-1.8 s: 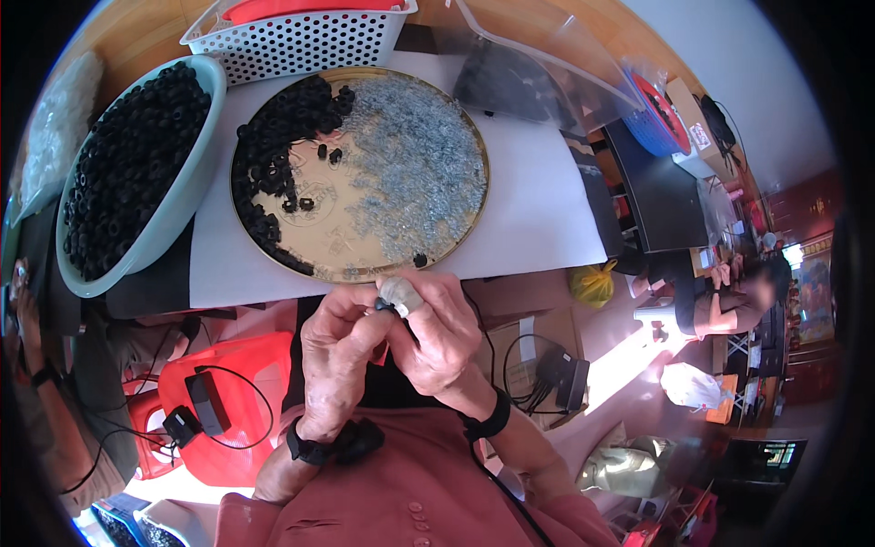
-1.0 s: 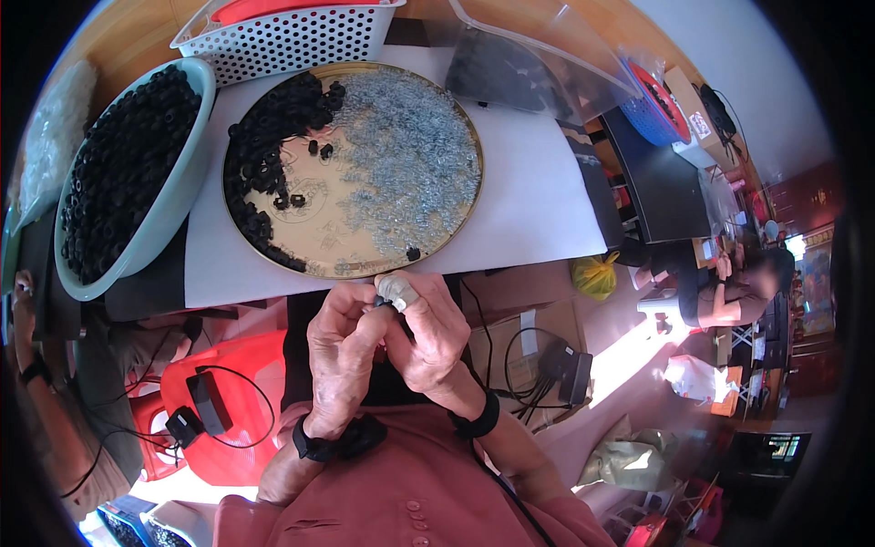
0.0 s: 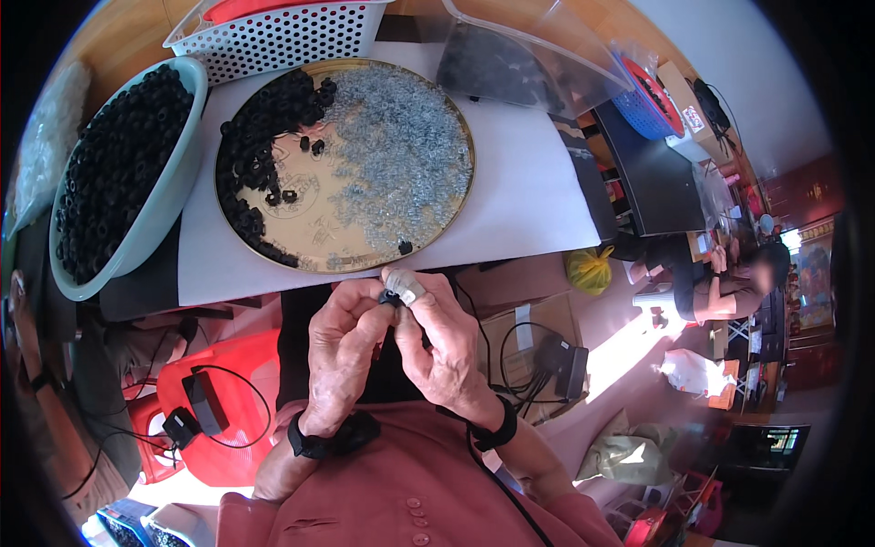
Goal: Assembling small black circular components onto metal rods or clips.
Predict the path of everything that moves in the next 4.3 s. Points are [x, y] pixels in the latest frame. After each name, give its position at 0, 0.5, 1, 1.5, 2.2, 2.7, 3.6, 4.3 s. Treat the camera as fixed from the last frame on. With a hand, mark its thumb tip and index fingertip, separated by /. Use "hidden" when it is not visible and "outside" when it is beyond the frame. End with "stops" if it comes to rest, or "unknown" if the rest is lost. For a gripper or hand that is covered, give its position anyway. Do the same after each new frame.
small black ring component: hidden hidden hidden hidden hidden hidden [321, 279] [345, 304]
left hand: [387, 310]/[390, 295] [383, 310]/[385, 300] [384, 304]/[391, 291] [366, 294]/[393, 288] [357, 298]/[382, 302] [333, 298]/[361, 300] [312, 295]/[315, 266] [344, 312]/[349, 297]
right hand: [405, 308]/[394, 276] [383, 317]/[387, 273] [386, 310]/[393, 275] [389, 301]/[390, 268] [468, 28]/[469, 33] [293, 151]/[275, 140] [338, 288]/[328, 263] [330, 188]/[325, 168]

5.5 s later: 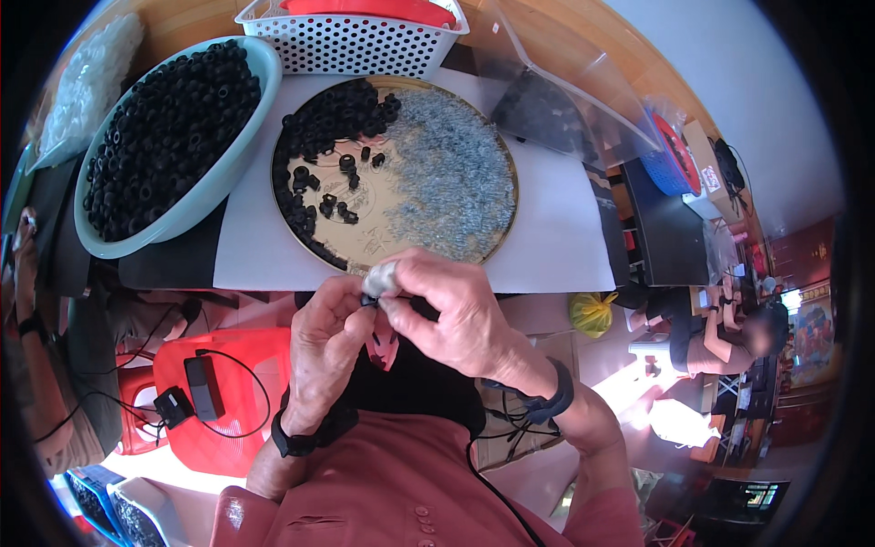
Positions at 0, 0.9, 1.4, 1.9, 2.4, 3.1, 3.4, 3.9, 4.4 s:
small black ring component: [369, 299] [367, 298] [353, 290] [347, 289] [351, 288] [390, 295] [391, 296] [404, 307] [417, 316]
left hand: [367, 310]/[374, 286] [368, 309]/[372, 287] [351, 303]/[357, 276] [345, 296]/[351, 280] [347, 298]/[354, 275] [384, 304]/[393, 278] [387, 308]/[394, 282] [400, 315]/[400, 302] [406, 321]/[417, 314]
right hand: [393, 304]/[384, 284] [382, 291]/[380, 277] [357, 270]/[360, 259] [370, 222]/[369, 205] [369, 253]/[365, 236] [406, 289]/[401, 279] [405, 296]/[399, 282] [407, 326]/[405, 284] [408, 325]/[418, 292]

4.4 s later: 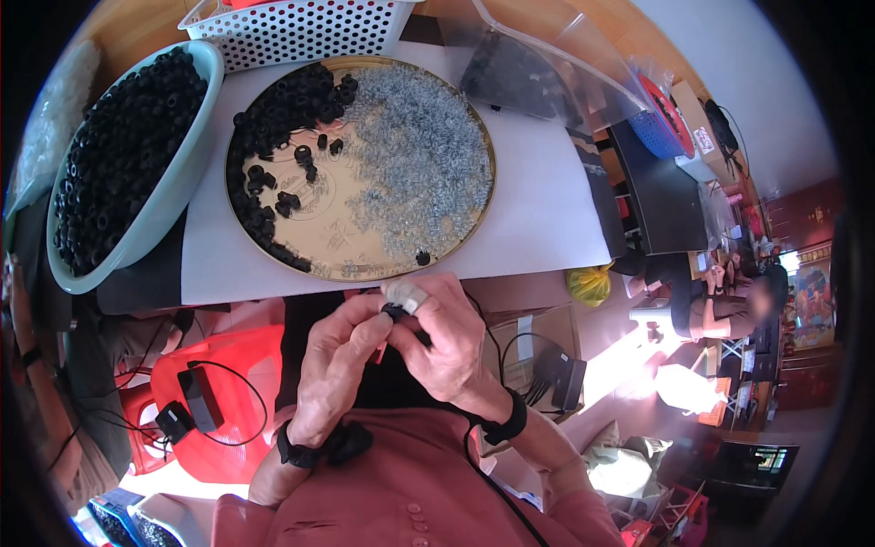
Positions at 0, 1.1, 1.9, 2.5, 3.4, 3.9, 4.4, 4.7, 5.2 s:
small black ring component: [394, 310] [409, 312] [418, 304] [418, 314] [418, 313] [415, 308] [419, 310] [426, 329] [422, 329]
left hand: [383, 318]/[395, 307] [406, 320]/[409, 301] [418, 315]/[416, 302] [406, 327]/[413, 310] [413, 324]/[416, 311] [404, 313]/[410, 300] [410, 328]/[414, 301] [417, 340]/[429, 312] [411, 347]/[420, 306]
right hand: [387, 320]/[390, 286] [406, 323]/[417, 287] [411, 318]/[424, 282] [416, 328]/[423, 290] [418, 323]/[424, 290] [414, 326]/[419, 288] [416, 317]/[421, 298] [433, 333]/[432, 311] [423, 339]/[408, 319]

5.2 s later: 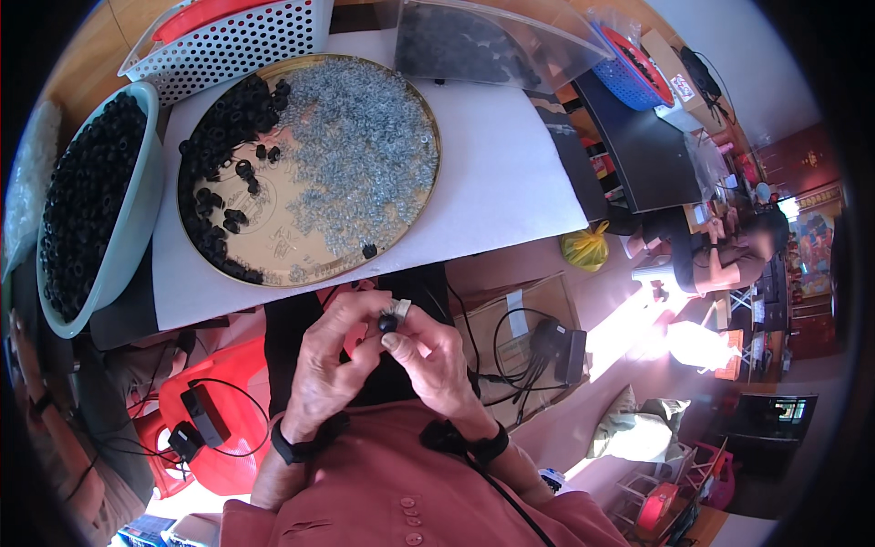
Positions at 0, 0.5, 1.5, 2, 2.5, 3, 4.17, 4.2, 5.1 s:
small black ring component: [387, 323] [376, 332] [383, 344] [393, 332] [386, 315] [386, 316] [384, 321] [384, 320] [389, 314]
left hand: [379, 342]/[383, 299] [420, 359]/[400, 297] [413, 358]/[402, 308] [335, 315]/[365, 295] [380, 328]/[371, 304] [390, 334]/[381, 303] [381, 330]/[389, 317] [382, 329]/[389, 316] [380, 326]/[383, 308]
right hand: [388, 333]/[373, 313] [374, 346]/[371, 326] [377, 360]/[380, 333] [379, 348]/[387, 311] [379, 328]/[378, 300] [391, 300]/[386, 292] [392, 318]/[393, 306] [392, 316]/[393, 304] [385, 329]/[388, 287]

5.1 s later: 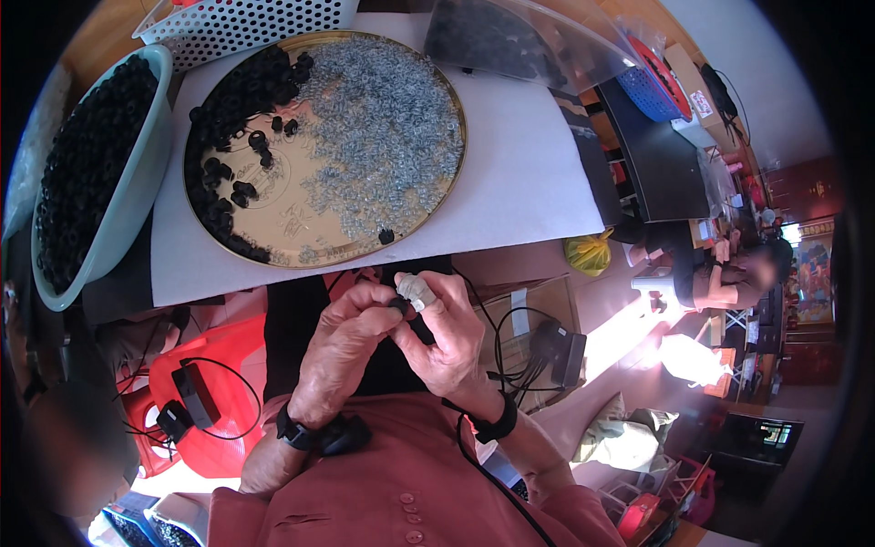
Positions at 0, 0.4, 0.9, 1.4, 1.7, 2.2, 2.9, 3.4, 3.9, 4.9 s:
small black ring component: [399, 304] [402, 295] [404, 294] [401, 292] [397, 296] [392, 300] [379, 314] [375, 322] hidden hidden
left hand: [388, 316]/[392, 297] [385, 304]/[400, 300] [389, 297]/[403, 304] [382, 287]/[399, 308] [383, 296]/[395, 287] [391, 313]/[394, 287] [392, 326]/[399, 284] [406, 315]/[402, 298] [396, 316]/[415, 306] [277, 294]/[311, 284]
right hand: [393, 319]/[402, 276] [391, 310]/[404, 276] [399, 303]/[406, 276] [396, 300]/[403, 272] [392, 305]/[398, 275] [409, 303]/[397, 285] [383, 324]/[367, 314] [378, 326]/[370, 320] [527, 19]/[514, 4] [267, 171]/[265, 152]

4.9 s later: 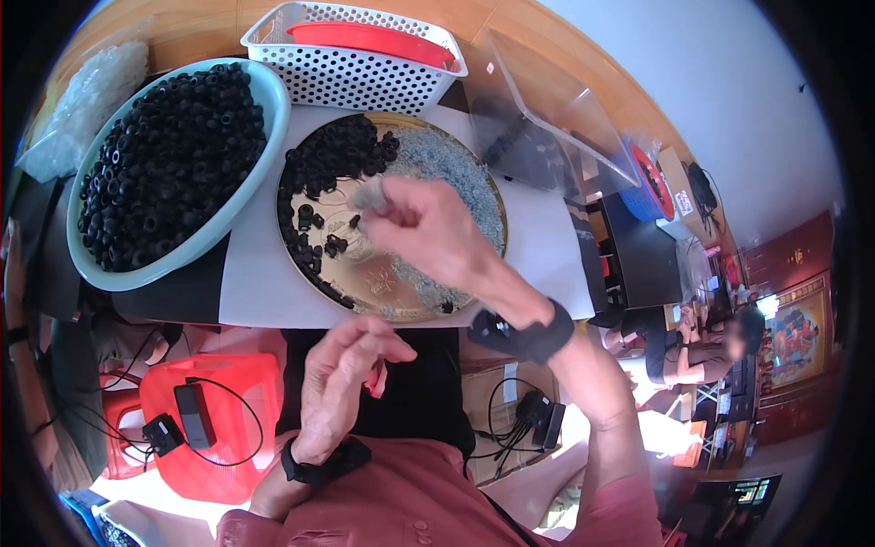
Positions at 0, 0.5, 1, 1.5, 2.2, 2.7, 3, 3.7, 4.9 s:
small black ring component: [357, 220] [414, 327] [377, 335] [367, 323] [391, 327] [390, 325] [385, 336] [400, 330] [422, 343]
left hand: [364, 338]/[391, 335] [406, 339]/[406, 314] [373, 340]/[377, 326] [361, 331]/[369, 312] [384, 336]/[388, 313] [388, 336]/[393, 312] [381, 345]/[385, 326] [394, 338]/[400, 318] [411, 349]/[423, 335]
right hand: [368, 233]/[362, 214] [429, 336]/[430, 322] [387, 214]/[377, 202] [375, 209]/[368, 202] [406, 321]/[398, 310] [395, 293]/[394, 283] [358, 211]/[347, 197] [417, 320]/[406, 313] [424, 359]/[430, 323]

